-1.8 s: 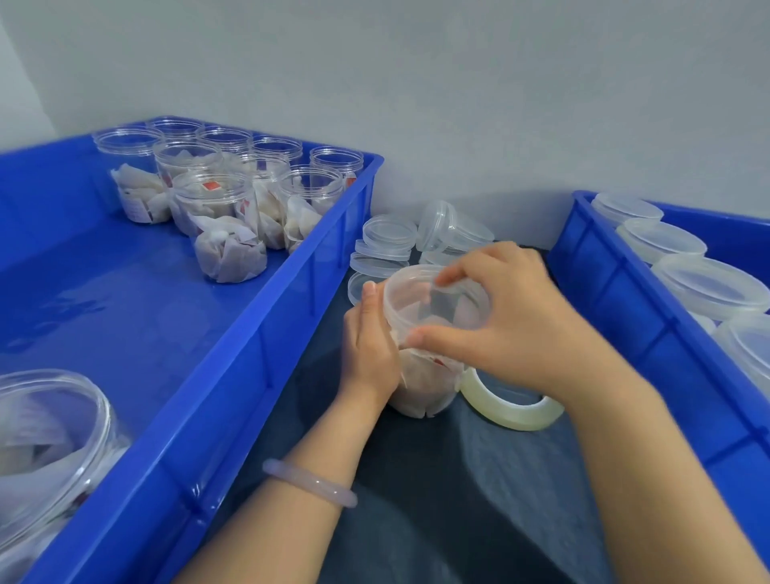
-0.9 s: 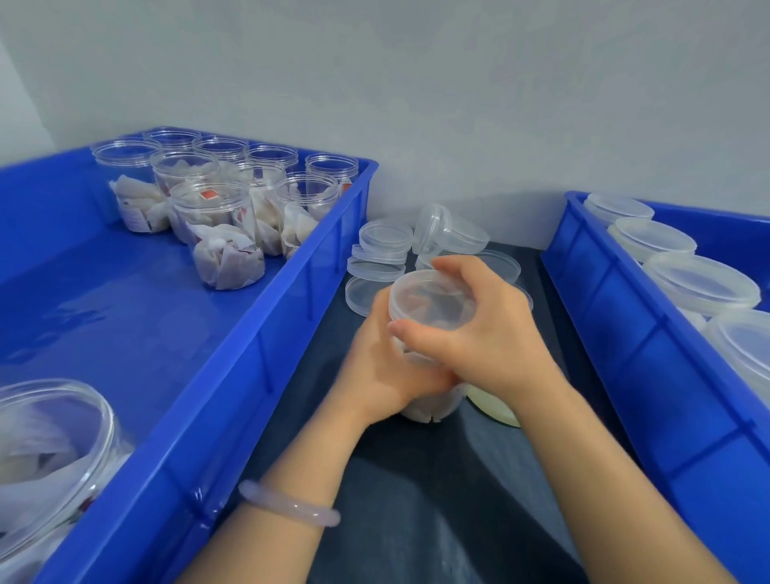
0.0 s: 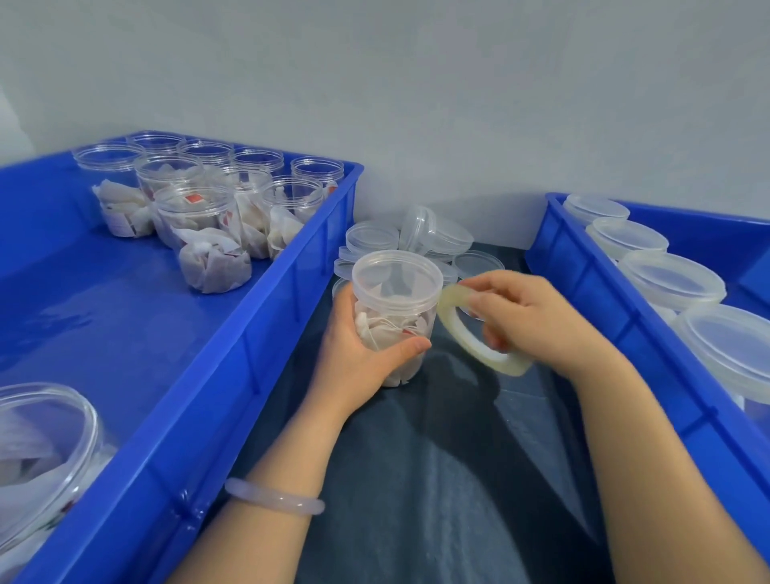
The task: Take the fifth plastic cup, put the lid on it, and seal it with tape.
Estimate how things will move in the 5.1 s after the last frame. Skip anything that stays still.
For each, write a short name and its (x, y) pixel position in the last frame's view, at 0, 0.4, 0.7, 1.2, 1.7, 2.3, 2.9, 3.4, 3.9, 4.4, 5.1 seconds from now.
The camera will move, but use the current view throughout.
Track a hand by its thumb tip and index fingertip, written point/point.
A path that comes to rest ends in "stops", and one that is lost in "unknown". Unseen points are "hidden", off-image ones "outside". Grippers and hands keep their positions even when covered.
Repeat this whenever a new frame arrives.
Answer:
clear plastic cup with tea bags: (395, 330) (389, 313) stops
roll of clear yellowish tape: (485, 330) (495, 365) (453, 386) (442, 366) (473, 360) (472, 369) (473, 367) (483, 359) (487, 356) (477, 359) (476, 367)
left hand: (429, 344)/(383, 281) (391, 296)/(369, 254) (451, 342)/(451, 329) (448, 350)/(458, 318) (446, 366)/(454, 352) (444, 383)/(438, 376) (440, 382)/(440, 370) (441, 368)/(444, 351) (426, 372)/(434, 377) (420, 392)/(432, 395) (429, 368)/(430, 374)
right hand: (466, 291)/(456, 293) (478, 297)/(516, 336) (467, 341)/(446, 366) (444, 397)/(446, 330) (433, 405)/(457, 333) (427, 409)/(443, 343) (428, 413)/(445, 344) (430, 401)/(451, 332) (427, 416)/(441, 341) (432, 430)/(428, 366) (419, 417)/(432, 347)

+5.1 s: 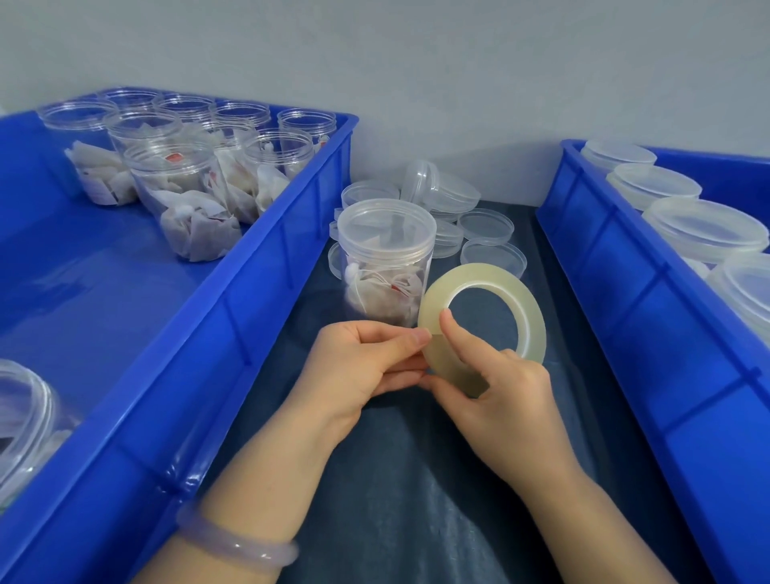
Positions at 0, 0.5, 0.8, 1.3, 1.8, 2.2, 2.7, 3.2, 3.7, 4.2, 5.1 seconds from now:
roll of clear yellowish tape: (482, 330) (478, 334) (467, 340) (464, 343) (465, 345) (468, 341) (465, 344) (474, 339) (482, 336) (471, 344) (475, 340)
left hand: (431, 333)/(432, 340) (439, 334)/(438, 330) (428, 342)/(428, 334) (424, 343)/(421, 352) (423, 347)/(418, 351) (423, 338)/(423, 342) (414, 346)/(415, 354) (424, 342)/(417, 352) (439, 341)/(441, 341) (425, 345)/(421, 354) (428, 348)/(427, 351)
right hand: (421, 385)/(435, 310) (415, 382)/(440, 306) (411, 393)/(439, 320) (410, 395)/(430, 329) (408, 396)/(431, 323) (413, 391)/(435, 320) (412, 394)/(433, 320) (420, 381)/(446, 306) (425, 382)/(444, 312) (414, 393)/(431, 322) (421, 390)/(436, 316)

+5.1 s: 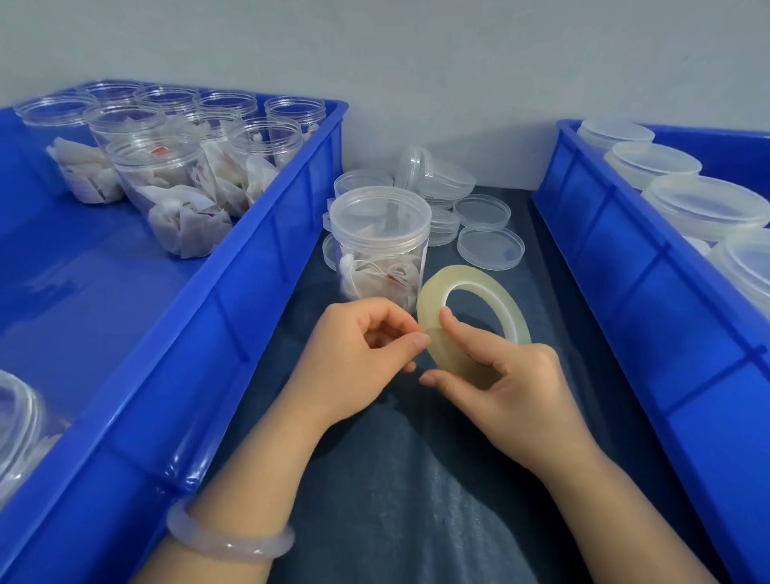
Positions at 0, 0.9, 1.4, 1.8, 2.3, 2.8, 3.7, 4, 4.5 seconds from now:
roll of clear yellowish tape: (474, 328) (485, 314) (484, 320) (481, 312) (452, 302) (460, 308) (436, 353) (431, 348) (413, 347)
left hand: (426, 338)/(425, 341) (443, 316)/(442, 314) (428, 334)/(435, 339) (419, 338)/(437, 348) (447, 335)/(455, 313) (493, 352)/(482, 315) (462, 357)/(440, 358) (456, 355)/(444, 355) (435, 360)/(437, 358)
right hand: (421, 380)/(434, 304) (425, 372)/(444, 287) (427, 375)/(439, 305) (432, 382)/(436, 313) (431, 356)/(450, 281) (482, 332)/(468, 304) (460, 360)/(455, 351) (469, 356)/(452, 335) (436, 368)/(436, 341)

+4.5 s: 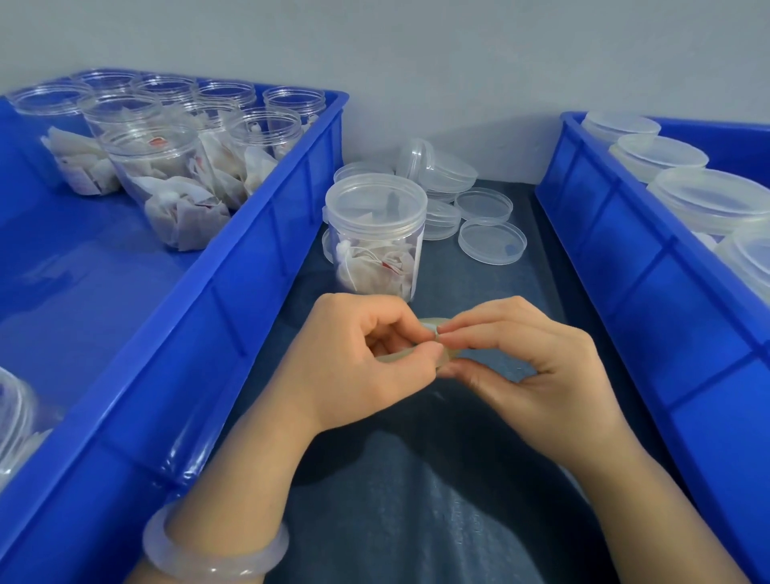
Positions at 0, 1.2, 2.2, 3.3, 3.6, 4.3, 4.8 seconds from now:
roll of clear yellowish tape: (415, 342) (427, 345) (482, 348) (482, 364) (487, 360) (474, 350) (482, 362)
left hand: (437, 355)/(439, 353) (458, 361)/(445, 357) (454, 346)/(450, 307) (425, 369)/(434, 366) (440, 367)/(456, 346) (450, 345)/(447, 336) (430, 344)/(441, 334)
right hand: (439, 363)/(438, 335) (478, 350)/(461, 342) (459, 356)/(459, 337) (453, 395)/(460, 376) (459, 385)/(472, 369) (449, 370)/(465, 354) (430, 385)/(449, 313)

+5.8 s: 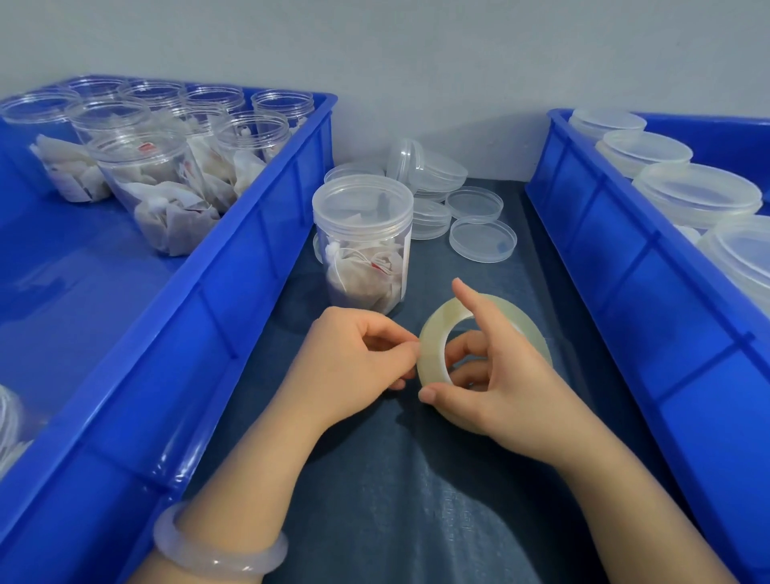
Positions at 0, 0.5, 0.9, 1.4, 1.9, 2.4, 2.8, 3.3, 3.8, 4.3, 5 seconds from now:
roll of clear yellowish tape: (485, 362) (486, 374) (500, 368) (499, 371) (493, 371) (483, 379) (483, 374) (487, 372) (482, 372) (484, 377) (478, 372)
left hand: (415, 349)/(425, 347) (440, 352)/(456, 338) (441, 351)/(448, 345) (433, 361)/(437, 365) (436, 349)/(453, 338) (424, 345)/(438, 344) (440, 352)/(444, 326) (427, 350)/(432, 347) (439, 345)/(447, 327) (423, 353)/(431, 351) (427, 347)/(437, 333)
right hand: (417, 394)/(449, 271) (439, 334)/(447, 294) (430, 347)/(458, 286) (431, 352)/(452, 291) (440, 346)/(458, 288) (429, 363)/(441, 300) (438, 348)/(449, 290) (432, 340)/(456, 286) (436, 338)/(457, 287) (429, 346)/(452, 294) (426, 343)/(448, 290)

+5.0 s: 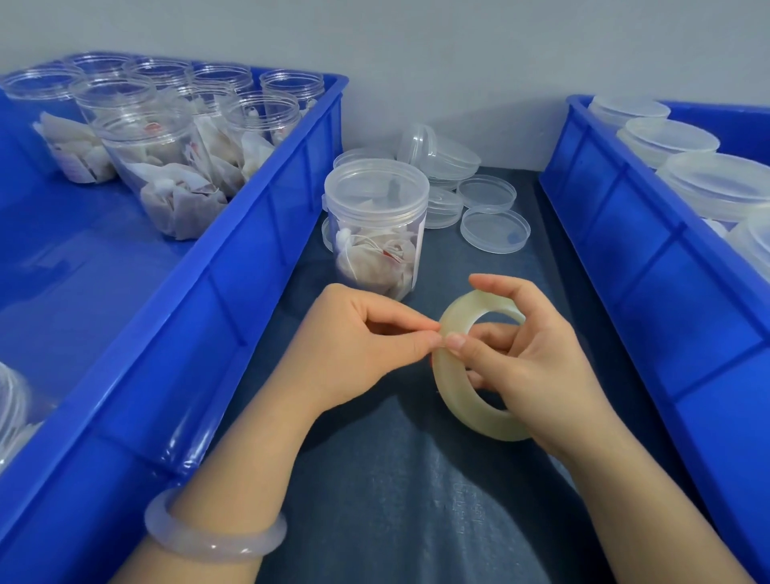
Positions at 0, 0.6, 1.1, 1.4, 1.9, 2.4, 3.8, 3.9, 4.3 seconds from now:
roll of clear yellowish tape: (493, 365) (498, 370) (492, 367) (490, 368) (495, 374) (486, 372) (466, 355) (465, 354) (450, 366)
left hand: (442, 339)/(453, 324) (443, 340)/(457, 335) (464, 337)/(457, 309) (443, 333)/(475, 291) (442, 351)/(446, 347) (411, 322)/(414, 316) (461, 299)/(475, 270) (454, 297)/(476, 269) (461, 314)/(478, 281)
right hand: (440, 334)/(464, 280) (443, 335)/(468, 287) (443, 333)/(461, 281) (438, 332)/(469, 285) (437, 342)/(460, 293) (432, 338)/(453, 286) (485, 329)/(432, 283) (480, 319)/(429, 280) (460, 284)/(444, 315)

